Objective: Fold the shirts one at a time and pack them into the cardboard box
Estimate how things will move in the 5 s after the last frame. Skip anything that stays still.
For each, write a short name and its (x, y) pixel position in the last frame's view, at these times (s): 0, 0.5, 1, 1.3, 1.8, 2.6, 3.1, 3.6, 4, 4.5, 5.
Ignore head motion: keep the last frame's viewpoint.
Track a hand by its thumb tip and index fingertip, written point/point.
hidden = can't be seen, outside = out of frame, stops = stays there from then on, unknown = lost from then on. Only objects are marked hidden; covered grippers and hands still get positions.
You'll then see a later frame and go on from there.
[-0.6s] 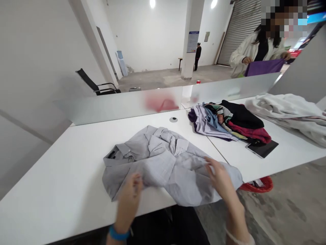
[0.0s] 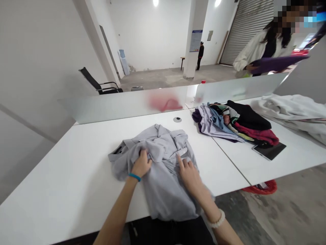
light grey button-up shirt: (159, 167) (151, 172) (143, 174) (140, 177) (145, 173) (149, 171) (152, 169) (154, 171) (154, 173) (152, 180) (147, 177)
left hand: (151, 158)/(153, 151) (143, 162)/(148, 150) unknown
right hand: (183, 168)/(178, 158) (158, 184)/(158, 181) (163, 182)/(162, 179) (161, 180)/(164, 181) (218, 189)/(220, 192) (180, 162)/(179, 151) (191, 160)/(190, 159) (198, 168)/(193, 154) (215, 219)/(203, 207) (150, 157)/(144, 158) (132, 139)/(131, 142)

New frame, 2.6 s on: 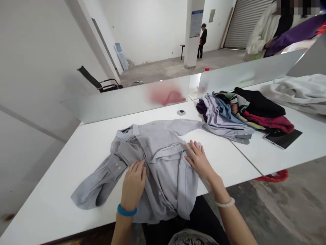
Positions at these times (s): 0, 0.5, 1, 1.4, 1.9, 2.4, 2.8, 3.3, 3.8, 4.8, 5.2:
light grey button-up shirt: (155, 167) (158, 165) (161, 166) (161, 168) (159, 175) (154, 173) stops
left hand: (146, 171)/(146, 163) (154, 170)/(153, 164) (154, 170)/(155, 166) (154, 170)/(155, 165) (152, 202)/(152, 186) (147, 186)/(150, 181) (148, 179)/(150, 175) (155, 179)/(155, 172) (157, 160)/(151, 154) (152, 149)/(150, 154) (175, 195)/(181, 191)
right hand: (187, 156)/(185, 146) (198, 154)/(197, 153) (207, 162)/(200, 148) (227, 213)/(214, 200) (155, 153)/(149, 154) (137, 136)/(135, 139) (133, 139)/(132, 143) (134, 136)/(131, 142) (133, 131)/(129, 135) (135, 137)/(133, 143) (136, 140)/(131, 143)

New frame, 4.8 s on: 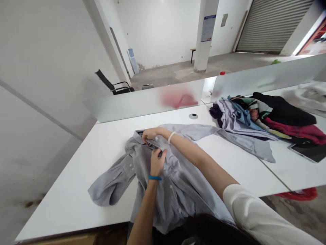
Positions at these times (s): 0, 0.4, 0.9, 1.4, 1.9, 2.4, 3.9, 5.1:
light grey button-up shirt: (168, 177) (167, 175) (167, 175) (166, 168) (167, 167) (168, 162) (173, 166) (173, 167)
left hand: (167, 150)/(164, 155) (193, 200)/(197, 196) (182, 196)/(178, 180) (127, 179)/(124, 172) (107, 188)/(101, 185) (107, 192)/(106, 187) unknown
right hand: (149, 137)/(147, 143) (148, 140)/(144, 143) (151, 130)/(149, 132) (156, 125)/(155, 124) (152, 127)/(151, 123) (155, 122)/(155, 118) (166, 121)/(167, 117) (170, 120)/(168, 120)

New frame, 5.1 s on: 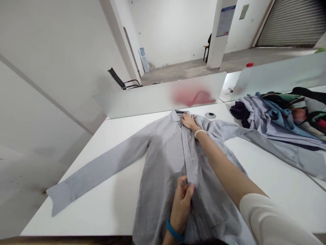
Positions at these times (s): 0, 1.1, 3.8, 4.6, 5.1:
light grey button-up shirt: (186, 174) (189, 173) (178, 163) (179, 167) (175, 167)
left hand: (193, 183)/(191, 181) (200, 191)/(198, 186) (186, 196)/(184, 181) (183, 204)/(176, 182) (184, 209)/(178, 189)
right hand: (182, 119)/(180, 119) (180, 119)/(178, 119) (317, 162)/(322, 168) outside outside

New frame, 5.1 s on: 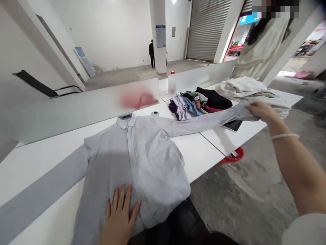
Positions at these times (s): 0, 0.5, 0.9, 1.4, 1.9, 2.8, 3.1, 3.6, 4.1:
light grey button-up shirt: (132, 171) (133, 172) (132, 171) (129, 173) (132, 175) (136, 174) (139, 178) (136, 171) (136, 174)
left hand: (136, 206)/(131, 190) (148, 150)/(147, 145) (153, 142)/(151, 136) (153, 142)/(151, 135) (173, 202)/(166, 206) (145, 182)/(141, 191) (144, 183)/(148, 182) (154, 174)/(155, 169) (167, 166)/(164, 153)
right hand: (246, 107)/(247, 107) (184, 161)/(182, 161) (185, 164)/(180, 164) (168, 212)/(163, 200) (165, 216)/(160, 208) (180, 205)/(178, 192) (205, 204)/(207, 205) (201, 212)/(196, 212) (200, 203)/(197, 212)

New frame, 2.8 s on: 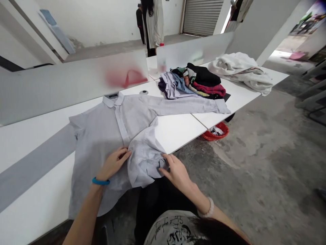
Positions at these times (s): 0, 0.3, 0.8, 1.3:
left hand: (131, 151)/(128, 159) (130, 152)/(135, 152) (140, 146)/(142, 142) (153, 139)/(151, 129)
right hand: (162, 167)/(162, 158) (183, 164)/(185, 165) (180, 172)/(177, 172) (180, 166)/(178, 172)

